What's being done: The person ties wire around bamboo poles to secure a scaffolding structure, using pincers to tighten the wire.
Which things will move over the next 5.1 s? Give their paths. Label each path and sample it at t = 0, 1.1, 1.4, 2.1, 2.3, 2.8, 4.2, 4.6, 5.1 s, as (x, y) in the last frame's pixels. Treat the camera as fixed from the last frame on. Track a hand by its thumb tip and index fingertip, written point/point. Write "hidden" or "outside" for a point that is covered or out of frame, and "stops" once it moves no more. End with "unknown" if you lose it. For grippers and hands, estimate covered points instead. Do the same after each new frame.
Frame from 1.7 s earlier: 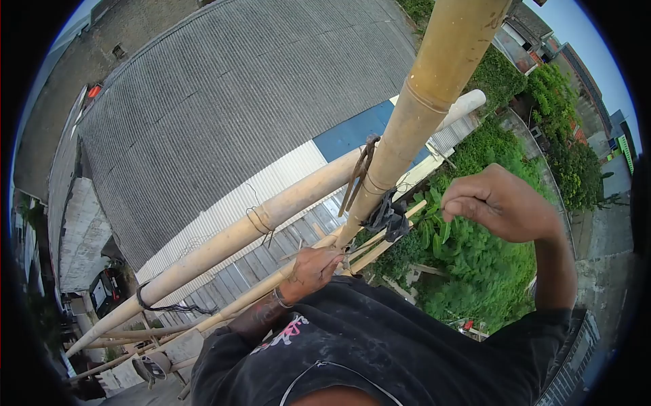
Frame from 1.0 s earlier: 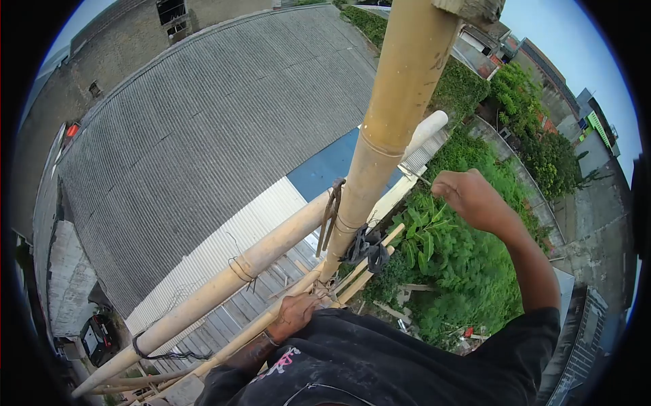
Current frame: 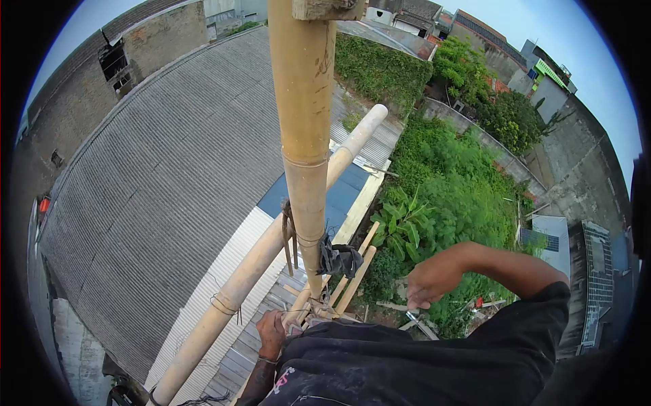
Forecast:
long thin dark tie wire: (303, 311) (337, 302) (380, 281) (466, 226) (485, 212) (480, 200) hidden hidden (412, 251)
left hand: (280, 311)/(282, 312) (312, 300)/(314, 297) (309, 301)/(312, 298) (304, 303)/(306, 300) (320, 312)/(320, 310) (305, 310)/(308, 311) (307, 327)/(309, 328) (294, 333)/(297, 336) (279, 332)/(280, 332)
right hand: (419, 270)/(434, 266) (403, 292)/(406, 289) (416, 290)/(420, 288) (410, 265)/(412, 267) (418, 230)/(421, 229) (424, 241)/(432, 233) (422, 179)/(425, 186) (422, 207)/(428, 213) (428, 231)/(429, 234)

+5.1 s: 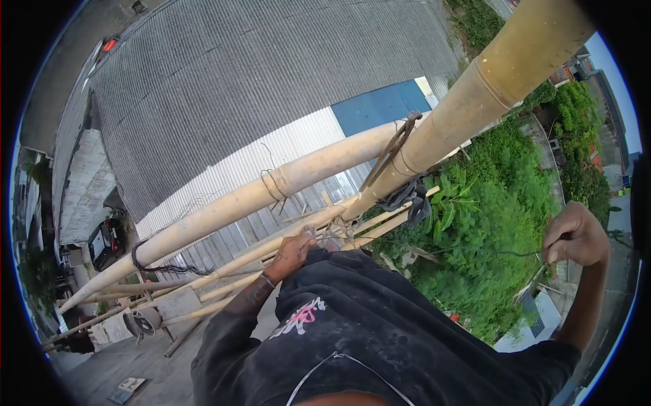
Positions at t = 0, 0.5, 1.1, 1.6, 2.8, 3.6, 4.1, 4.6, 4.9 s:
long thin dark tie wire: (509, 254) (499, 225) hidden hidden (470, 253) (507, 214) (526, 220) (556, 229) (578, 224)
left hand: (311, 243)/(312, 242) (305, 246)/(303, 245) (297, 248)/(292, 249) (283, 248)/(278, 251) (235, 257)/(229, 270) (252, 256)/(249, 265) (291, 258)/(285, 254) (442, 256)/(448, 257) (539, 243)/(542, 244)
right hand: (552, 253)/(542, 253) (546, 221)/(546, 223) (529, 184)/(540, 192) (520, 192)/(533, 200) (504, 264)/(515, 267) (536, 216)/(552, 224) (569, 206)/(577, 213) (558, 235)/(570, 229) (551, 250)/(564, 246)

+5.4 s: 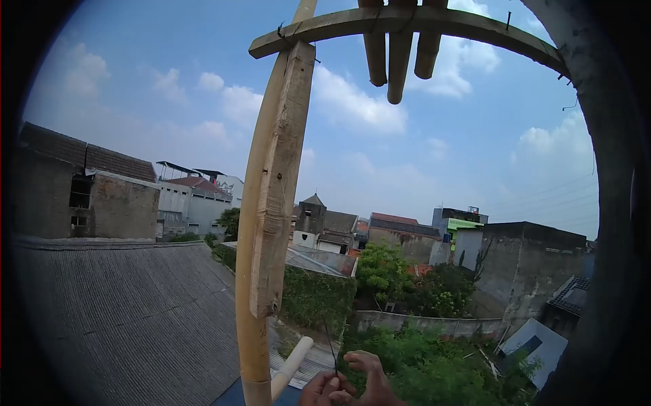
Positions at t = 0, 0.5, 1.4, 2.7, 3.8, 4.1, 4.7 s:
long thin dark tie wire: (334, 357) (324, 320) (556, 204) (548, 175) (510, 187) (519, 196) (547, 220)
left hand: (349, 393)/(345, 380) (325, 327)/(335, 327) (293, 198)/(281, 163) (332, 120)/(315, 89) (429, 57)/(437, 72) (449, 66)/(451, 80) (319, 130)/(312, 87)
right hand: (341, 388)/(348, 363) (370, 399)/(369, 389) (567, 162)/(565, 147) (556, 95)/(552, 89) (508, 212)/(521, 187) (495, 257)/(503, 231) (572, 124)/(564, 104)

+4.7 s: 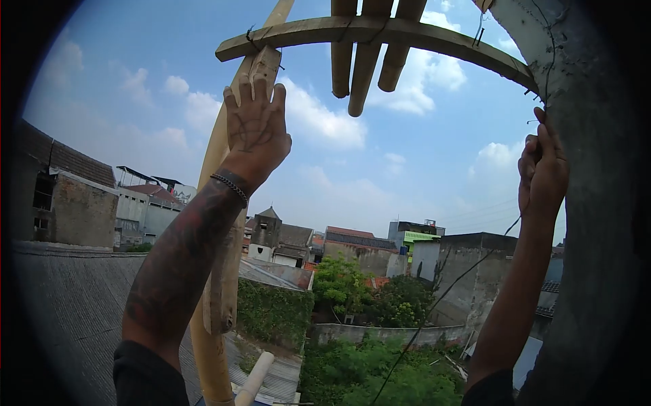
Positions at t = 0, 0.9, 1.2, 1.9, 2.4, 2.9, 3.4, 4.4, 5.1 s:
long thin dark tie wire: (517, 221) (512, 177) (522, 180) (520, 175) (528, 172) (543, 183) (551, 204) (543, 177) (426, 182)
left hand: (278, 132)/(276, 86) (255, 131)/(265, 104) (253, 136)/(266, 105) (251, 136)/(266, 105) (252, 137)/(265, 105) (331, 121)/(316, 90) (386, 83)/(363, 68) (393, 58)/(391, 55) (402, 52)/(414, 54)
right hand: (541, 128)/(534, 110) (490, 71)/(479, 57) (506, 68)/(490, 54) (492, 50)/(479, 37) (489, 53)/(467, 40) (493, 80)/(473, 72) (495, 88)/(484, 79) (501, 85)/(488, 74) (426, 103)/(420, 102)

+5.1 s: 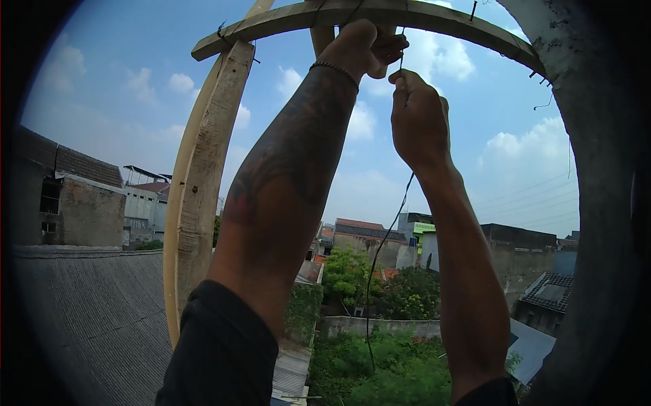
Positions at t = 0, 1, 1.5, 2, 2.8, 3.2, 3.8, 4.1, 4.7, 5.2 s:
long thin dark tie wire: (410, 181) (370, 136) (360, 157) hidden hidden hidden hidden hidden (404, 148) (406, 139)
left hand: (377, 30)/(392, 32) (376, 29)/(388, 36) (373, 29)/(384, 33) (376, 38)/(387, 42) (377, 35)/(383, 33) (381, 35)/(381, 36) (381, 26)/(377, 31) (379, 24)/(369, 27) (388, 52)/(382, 54) (372, 83)/(380, 67)
right hand: (401, 85)/(395, 85) (395, 12)/(381, 12) (359, 68)/(358, 62) (390, 20)/(394, 21) (372, 23)/(379, 16) (372, 34)/(379, 23) (401, 21)/(403, 21) (394, 24)/(404, 23) (384, 28)/(387, 35) (375, 29)/(373, 32)

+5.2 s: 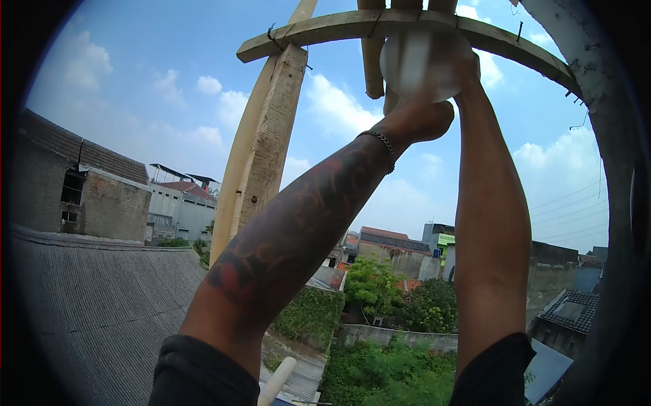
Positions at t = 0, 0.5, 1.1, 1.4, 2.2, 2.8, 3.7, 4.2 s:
long thin dark tie wire: (462, 157) (464, 148) (478, 253) (458, 257) (455, 164) (456, 198) (482, 186) (456, 160)
left hand: (442, 102)/(446, 86) (316, 144)/(344, 123) (424, 198)/(414, 192) (465, 208)/(464, 217) (458, 225)/(466, 235) (439, 226)/(433, 225) (443, 146)/(454, 156) (446, 149)/(450, 158)
right hand: (436, 45)/(432, 48) (444, 51)/(433, 54) (461, 248)/(478, 226) (457, 281)/(455, 275) (451, 189)/(455, 190) (450, 195)/(445, 190) (541, 199)/(511, 185) (445, 88)/(446, 97)

